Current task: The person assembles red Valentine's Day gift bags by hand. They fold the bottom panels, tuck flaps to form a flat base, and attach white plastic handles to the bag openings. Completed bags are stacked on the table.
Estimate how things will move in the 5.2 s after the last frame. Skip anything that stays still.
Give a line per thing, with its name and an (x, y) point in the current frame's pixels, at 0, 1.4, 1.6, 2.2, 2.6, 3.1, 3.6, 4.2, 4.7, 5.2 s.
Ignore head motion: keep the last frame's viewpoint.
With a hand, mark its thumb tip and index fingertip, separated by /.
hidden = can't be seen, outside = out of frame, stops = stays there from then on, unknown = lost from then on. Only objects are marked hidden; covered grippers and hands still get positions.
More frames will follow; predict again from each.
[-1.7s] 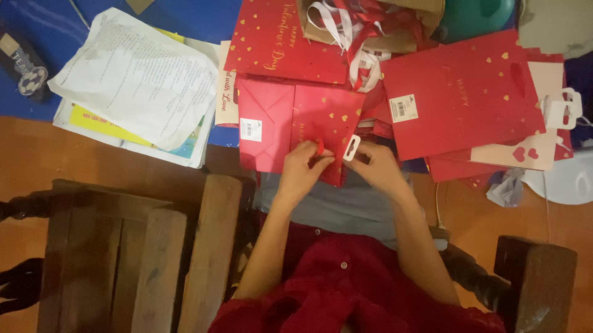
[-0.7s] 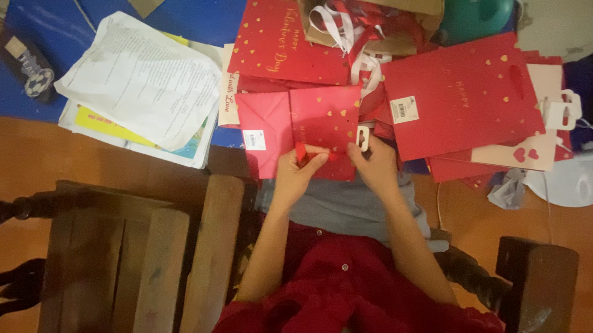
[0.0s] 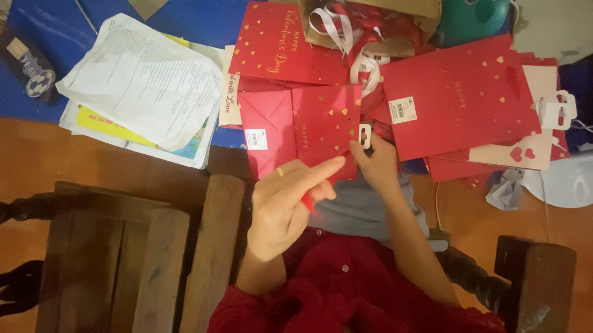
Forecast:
red Valentine's gift bag with gold hearts: (300, 132) (297, 140) (297, 144) (300, 150) stops
red ribbon: (308, 199) (337, 166) (337, 169) (335, 180) (338, 179) (333, 177) (354, 139) (362, 142) (362, 142) (367, 139)
left hand: (327, 187)/(335, 161) (338, 131)/(334, 128) (337, 134)/(334, 130) (346, 146)/(339, 143) (355, 145)/(337, 142) (348, 141)/(338, 144) (347, 140)/(338, 142) stops
right hand: (353, 142)/(354, 142) (351, 152)/(355, 126) (351, 156)/(353, 129) (355, 148)/(351, 138) (354, 147)/(354, 144) (350, 147)/(351, 140) (353, 145)/(360, 130) (365, 141)/(368, 134) (367, 140)/(370, 135) (383, 142)/(382, 134)

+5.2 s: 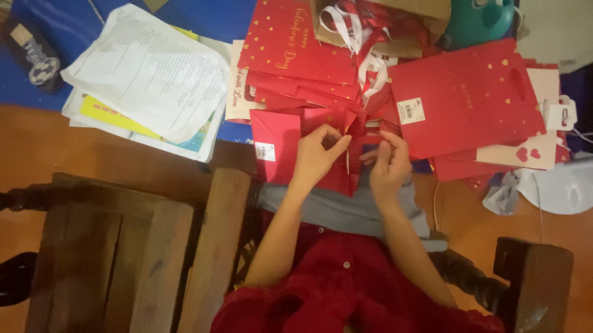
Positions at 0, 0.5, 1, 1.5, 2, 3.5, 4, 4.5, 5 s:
red Valentine's gift bag with gold hearts: (304, 150) (305, 152) (319, 166) (338, 179) (341, 195) (305, 133) (303, 131) stops
red ribbon: hidden hidden hidden hidden hidden (373, 44) (404, 140) (406, 139) (372, 110)
left hand: (348, 137)/(339, 141) (350, 137)/(337, 143) (346, 153)/(330, 163) (338, 154)/(324, 164) (357, 202)/(352, 195) (352, 144)/(345, 137) (351, 143)/(339, 146) (348, 152)/(338, 149) (347, 150)/(337, 151)
right hand: (386, 143)/(385, 135) (377, 145)/(370, 140) (355, 194)/(348, 192) (396, 162)/(403, 128) (391, 166)/(380, 153) (412, 55)/(405, 50) (403, 110)/(406, 96) (418, 117)/(430, 108) (356, 150)/(355, 144)

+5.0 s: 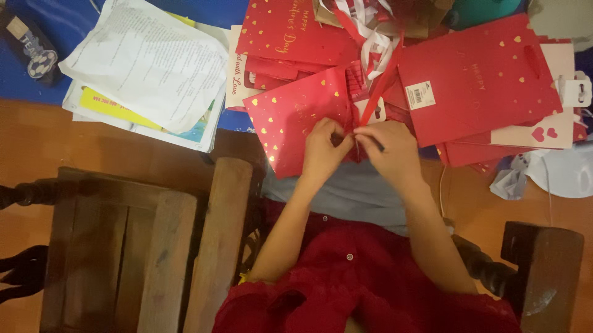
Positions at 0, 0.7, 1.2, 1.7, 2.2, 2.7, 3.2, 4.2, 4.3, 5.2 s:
red ribbon: (376, 94) (375, 106) (376, 108) (377, 108) (374, 111) (348, 133) (327, 131) (314, 126) (314, 120) (279, 146)
left hand: (351, 138)/(340, 138) (350, 145)/(341, 142) (354, 146)/(350, 141) (348, 138)/(342, 137) (352, 146)/(350, 131) (335, 124)/(336, 125) (342, 131)/(341, 132) (338, 128)/(337, 127) (328, 125)/(330, 124) (283, 142)/(283, 136)
right hand: (360, 136)/(359, 130) (357, 146)/(359, 140) (364, 147)/(366, 141) (366, 144)/(366, 135) (366, 148)/(367, 141) (365, 147)/(366, 139) (365, 148)/(365, 139) (364, 146)/(365, 138) (363, 146)/(365, 137) (367, 136)/(372, 131)

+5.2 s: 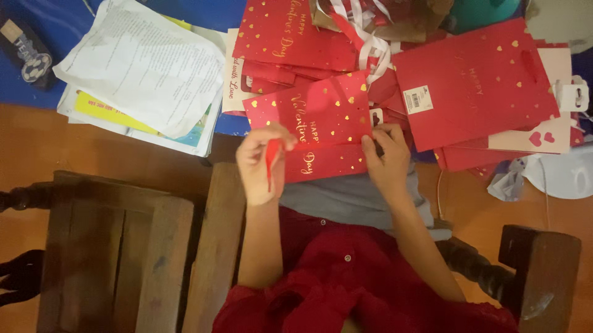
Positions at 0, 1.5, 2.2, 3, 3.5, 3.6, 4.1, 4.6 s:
red Valentine's gift bag with gold hearts: (309, 128) (302, 138) stops
red ribbon: (276, 150) (340, 169) (340, 171) (346, 178) stops
left hand: (281, 146)/(281, 140) (336, 127)/(327, 122) (337, 127)/(328, 119) (343, 132)/(341, 125) (342, 131)/(343, 128) (340, 132)/(342, 128) (337, 127)/(340, 125) (338, 126)/(338, 124)
right hand: (365, 139)/(370, 134) (358, 149)/(356, 131) (357, 156)/(350, 133) (355, 132)/(350, 122) (356, 132)/(351, 121) (355, 132)/(351, 122) (356, 132)/(352, 121) (367, 122)/(367, 120)

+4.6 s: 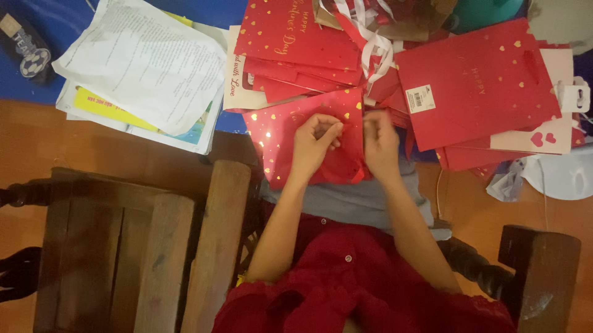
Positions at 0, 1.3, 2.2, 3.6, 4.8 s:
red Valentine's gift bag with gold hearts: (306, 138) (303, 139) (303, 139) (319, 148) (355, 127)
red ribbon: (350, 176) (336, 169) (370, 129) (393, 138) hidden
left hand: (339, 125)/(339, 123) (346, 133)/(345, 130) (347, 135)/(343, 131) (351, 138)/(339, 148) (354, 140)/(348, 139)
right hand: (368, 121)/(368, 119) (354, 132)/(354, 125) (362, 131)/(365, 122) (365, 152)/(359, 131) (417, 152)/(425, 117)

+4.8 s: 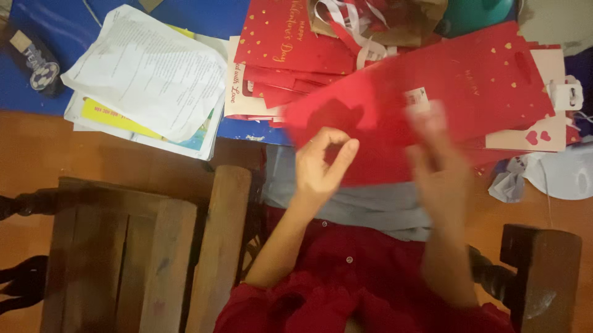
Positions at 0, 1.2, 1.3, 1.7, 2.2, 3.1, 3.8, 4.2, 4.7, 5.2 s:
red Valentine's gift bag with gold hearts: (352, 130) (478, 89) stops
red Valentine's gift bag with gold hearts: (296, 33) (291, 69) (291, 78) (294, 75) (297, 76) (295, 74) (295, 76) (295, 76) (296, 75) (308, 97)
red ribbon: hidden (355, 102) (355, 102) (355, 102) (338, 94) (361, 99) (318, 78) (347, 106) (407, 150) (379, 180)
white ribbon: (369, 54) (369, 54) (369, 54) (369, 54) (360, 59) (368, 75) (423, 42) (430, 37) stops
left hand: (352, 143)/(346, 142) (337, 110)/(329, 117) (336, 125)/(329, 131) (349, 132)/(343, 90) (344, 129)/(356, 104) (356, 116)/(347, 96) (273, 104)/(280, 92) (351, 120)/(344, 116) (354, 122)/(338, 86) (346, 145)/(343, 125)
right hand: (415, 153)/(422, 119) (392, 136)/(404, 107) (391, 134)/(405, 107) (374, 124)/(377, 112) (357, 94)/(361, 75) (374, 108)/(372, 102) (478, 32)/(479, 26) (363, 116)/(366, 103) (468, 130)/(478, 120) (368, 115)/(361, 108)

